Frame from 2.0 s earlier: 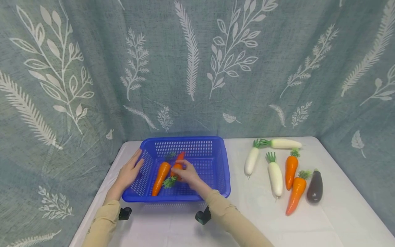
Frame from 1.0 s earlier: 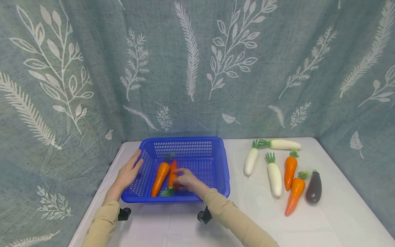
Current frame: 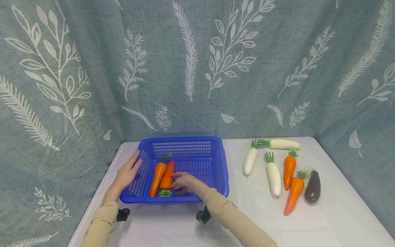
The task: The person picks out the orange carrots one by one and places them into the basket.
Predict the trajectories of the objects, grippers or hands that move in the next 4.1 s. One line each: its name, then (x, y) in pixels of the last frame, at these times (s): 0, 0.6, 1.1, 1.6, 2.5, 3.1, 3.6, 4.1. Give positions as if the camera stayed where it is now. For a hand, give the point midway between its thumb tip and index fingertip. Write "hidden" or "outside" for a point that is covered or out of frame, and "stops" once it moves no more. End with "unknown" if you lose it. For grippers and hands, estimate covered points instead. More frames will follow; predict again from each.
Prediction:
right hand: (164, 180) (164, 180) (164, 180) (167, 176) (170, 167) (175, 166) (182, 164) (190, 162)

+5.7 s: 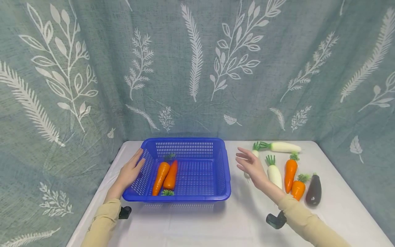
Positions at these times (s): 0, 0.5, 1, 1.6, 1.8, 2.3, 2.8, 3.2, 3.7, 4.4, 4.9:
right hand: (229, 153) (244, 152) (264, 149) (285, 151) (287, 151) (282, 154) (275, 160) stops

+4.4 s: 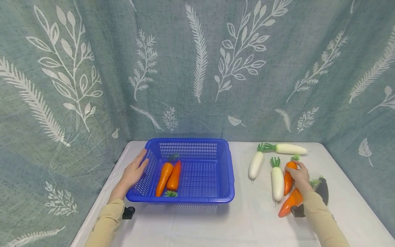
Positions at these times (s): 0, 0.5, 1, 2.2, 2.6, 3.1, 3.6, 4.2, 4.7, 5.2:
orange carrot: (289, 176) (290, 176) (292, 173) (296, 169) (294, 169) (286, 169) (279, 168) (270, 167) (261, 167) (252, 164)
right hand: (281, 164) (281, 163) (284, 161) (289, 155) (287, 156) (279, 155) (272, 155) (263, 152) (255, 151) (246, 150)

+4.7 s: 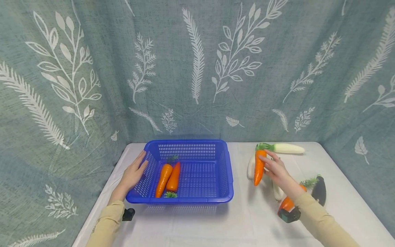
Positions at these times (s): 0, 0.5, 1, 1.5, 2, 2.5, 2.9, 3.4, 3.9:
orange carrot: (259, 166) (250, 164) (239, 164) (229, 165) (219, 167) (210, 169) (203, 170) (197, 174) (192, 174)
right hand: (253, 151) (244, 150) (233, 149) (225, 150) (216, 151) (207, 153) (200, 155) (193, 159) (188, 160)

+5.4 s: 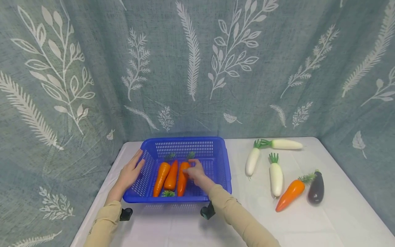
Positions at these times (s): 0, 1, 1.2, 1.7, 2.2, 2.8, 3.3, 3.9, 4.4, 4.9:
right hand: (178, 165) (175, 169) (175, 169) (175, 169) (176, 168) (177, 165) (178, 161) (187, 159) (195, 159) (204, 157)

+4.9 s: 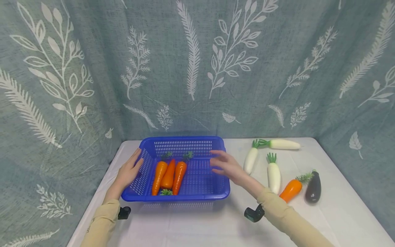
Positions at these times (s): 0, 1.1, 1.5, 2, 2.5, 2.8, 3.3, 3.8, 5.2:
orange carrot: (289, 193) (289, 193) (289, 193) (289, 193) (289, 193) (289, 193) (281, 190) stops
right hand: (203, 156) (232, 156) (249, 155) (280, 157) (289, 166) (284, 172) (275, 175) (274, 175) (275, 171)

